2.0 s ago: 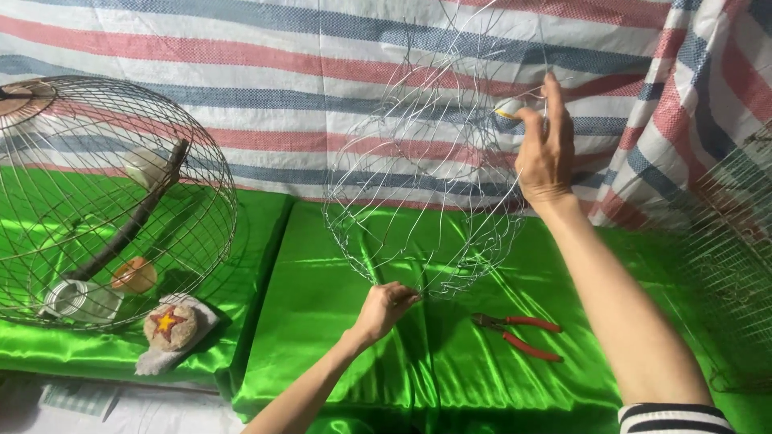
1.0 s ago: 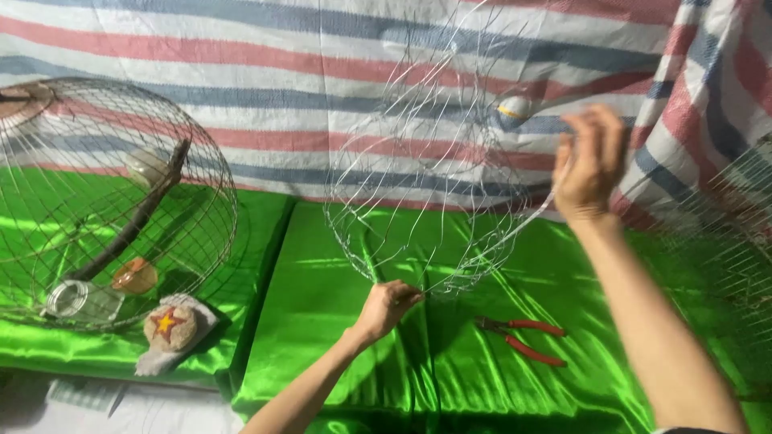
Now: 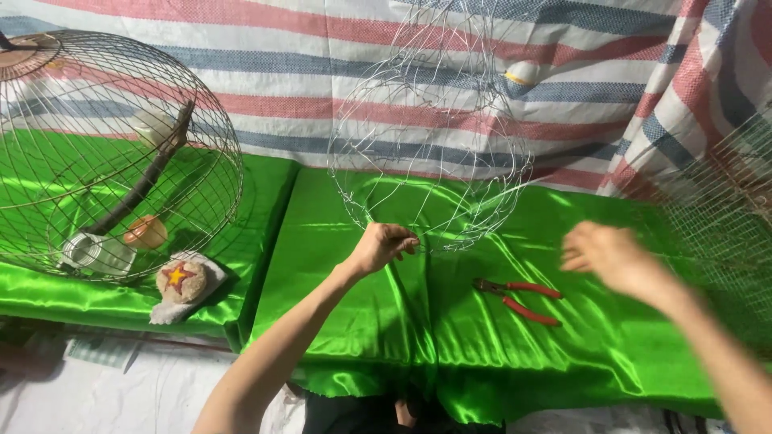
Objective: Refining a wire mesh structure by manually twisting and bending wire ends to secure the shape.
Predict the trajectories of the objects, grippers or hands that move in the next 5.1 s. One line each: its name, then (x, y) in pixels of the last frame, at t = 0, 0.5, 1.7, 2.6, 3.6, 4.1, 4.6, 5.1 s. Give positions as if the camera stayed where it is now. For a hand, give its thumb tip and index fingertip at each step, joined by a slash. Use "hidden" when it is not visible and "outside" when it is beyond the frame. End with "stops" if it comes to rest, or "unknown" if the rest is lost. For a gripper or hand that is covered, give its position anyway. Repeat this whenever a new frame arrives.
left hand: (416, 243)/(418, 241) (415, 251)/(419, 247) (415, 254)/(417, 252) (416, 250)/(420, 249) (416, 237)/(419, 237) (420, 236)/(422, 237) (422, 234)/(419, 238) (427, 224)/(426, 223)
right hand: (571, 235)/(564, 246) (445, 220)/(437, 232) (429, 226)/(419, 246) (424, 236)/(418, 247) (428, 252)/(435, 233) (425, 250)/(421, 246) (420, 248)/(415, 249) (422, 285)/(414, 284)

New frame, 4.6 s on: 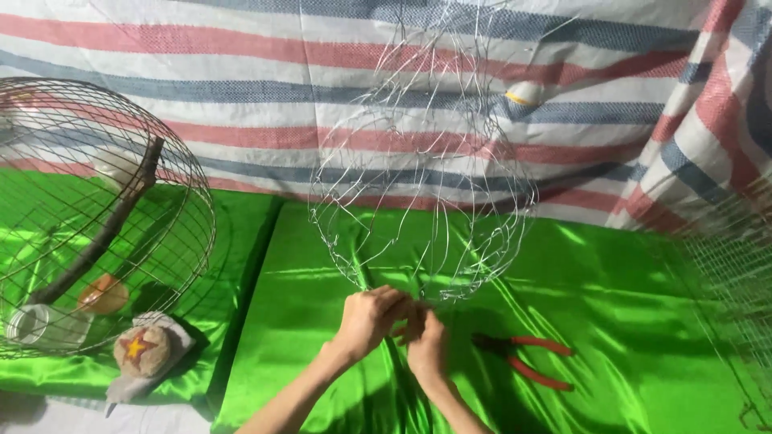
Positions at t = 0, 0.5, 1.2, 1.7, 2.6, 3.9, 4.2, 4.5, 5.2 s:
left hand: (409, 300)/(407, 304) (414, 293)/(414, 289) (416, 294)/(414, 293) (413, 295)/(414, 294) (410, 300)/(412, 300) (414, 296)/(412, 301) (412, 295)/(412, 298) (415, 298)/(412, 302) (418, 287)/(416, 294)
right hand: (409, 310)/(404, 310) (414, 347)/(405, 346) (428, 354)/(418, 362) (409, 319)/(401, 324) (447, 239)/(456, 258) (429, 332)/(434, 333) (413, 343)/(408, 319) (412, 364)/(411, 353) (418, 410)/(415, 412)

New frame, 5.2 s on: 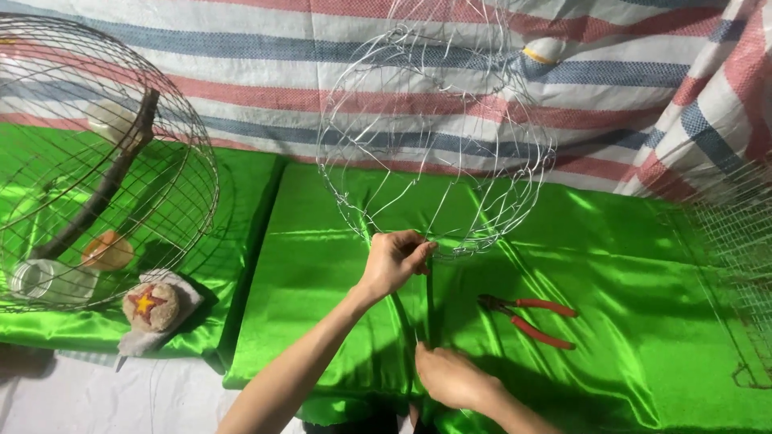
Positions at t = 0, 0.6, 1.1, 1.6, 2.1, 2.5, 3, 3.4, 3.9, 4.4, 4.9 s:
left hand: (436, 247)/(432, 254) (437, 233)/(433, 248) (438, 238)/(434, 253) (435, 252)/(437, 243) (434, 246)/(439, 231) (433, 247)/(440, 232) (430, 247)/(436, 231) (428, 241)/(435, 225) (435, 235)/(437, 224) (432, 234)/(434, 228) (432, 236)/(431, 242)
right hand: (429, 367)/(425, 368) (416, 424)/(426, 430) (482, 430)/(471, 432) (451, 325)/(449, 312) (434, 260)/(444, 251) (433, 257)/(428, 255) (438, 257)/(436, 248) (428, 263)/(445, 239) (414, 316)/(411, 293) (430, 320)/(408, 305) (478, 352)/(451, 367)

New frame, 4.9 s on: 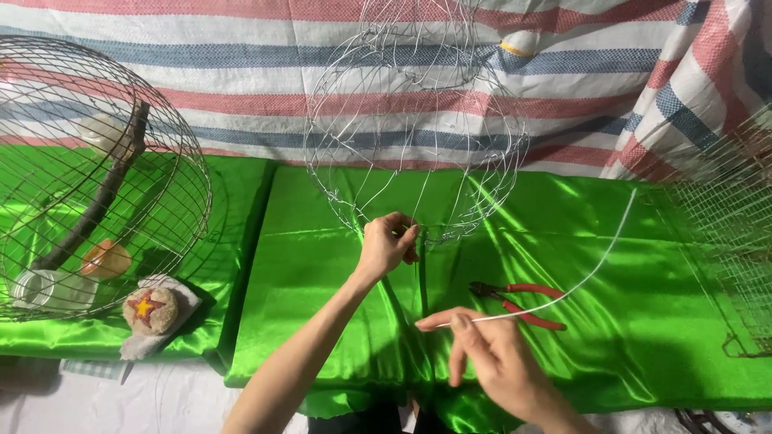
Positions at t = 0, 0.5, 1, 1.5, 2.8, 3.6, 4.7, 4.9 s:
left hand: (418, 226)/(417, 232) (417, 242)/(417, 243) (414, 244)/(414, 246) (400, 258)/(416, 239) (413, 252)/(413, 240) (383, 239)/(385, 234) (382, 242)/(393, 235) (383, 242)/(392, 238)
right hand: (459, 324)/(436, 342) (513, 173)/(482, 213) (494, 82)/(468, 116) (482, 101)/(459, 120) (429, 213)/(437, 187) (442, 161)/(436, 169) (448, 162)/(435, 161) (450, 163)/(437, 158)

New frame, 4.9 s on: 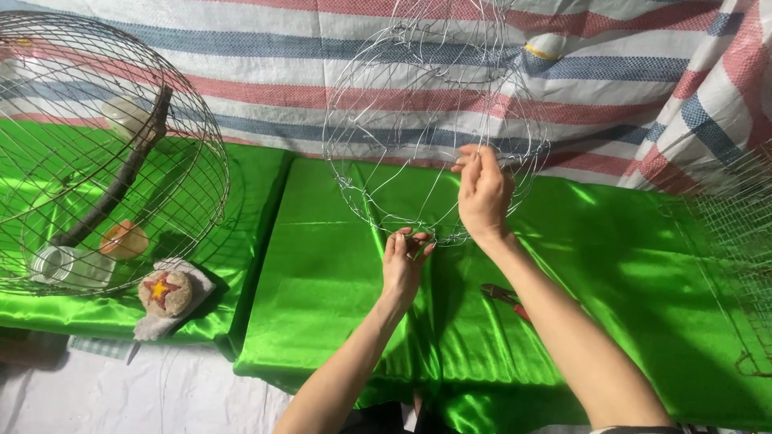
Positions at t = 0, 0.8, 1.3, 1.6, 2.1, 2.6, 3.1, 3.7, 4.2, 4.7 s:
silver wire mesh cage frame: (435, 121) (433, 133) (444, 137) (441, 131) (430, 126) (426, 127) (426, 134) (419, 131) stops
right hand: (474, 157)/(460, 151) (452, 168)/(443, 175) (456, 176)/(450, 188) (454, 176)/(449, 189) (455, 165)/(446, 178) (455, 172)/(448, 169) (454, 179)/(445, 186) (453, 162)/(444, 172) (450, 160)/(444, 172) (446, 161)/(441, 175)

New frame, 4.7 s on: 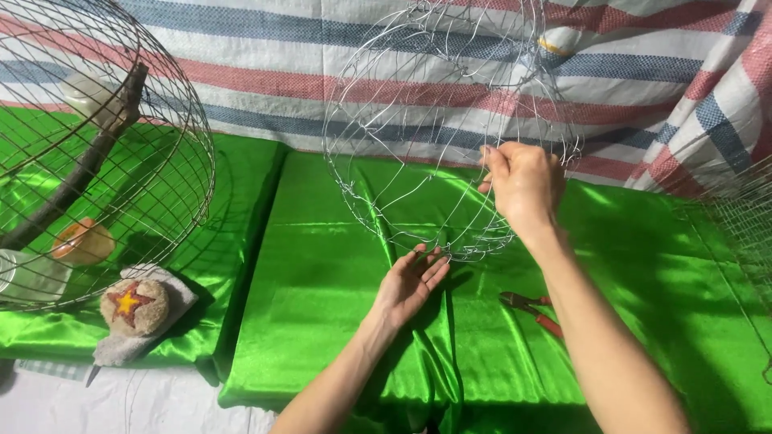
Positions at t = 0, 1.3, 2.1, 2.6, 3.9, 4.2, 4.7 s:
left hand: (414, 253)/(423, 245) (417, 254)/(419, 248) (432, 251)/(422, 251) (419, 255)/(423, 254) (428, 254)/(435, 250) (423, 254)/(429, 252) (421, 251)/(426, 253)

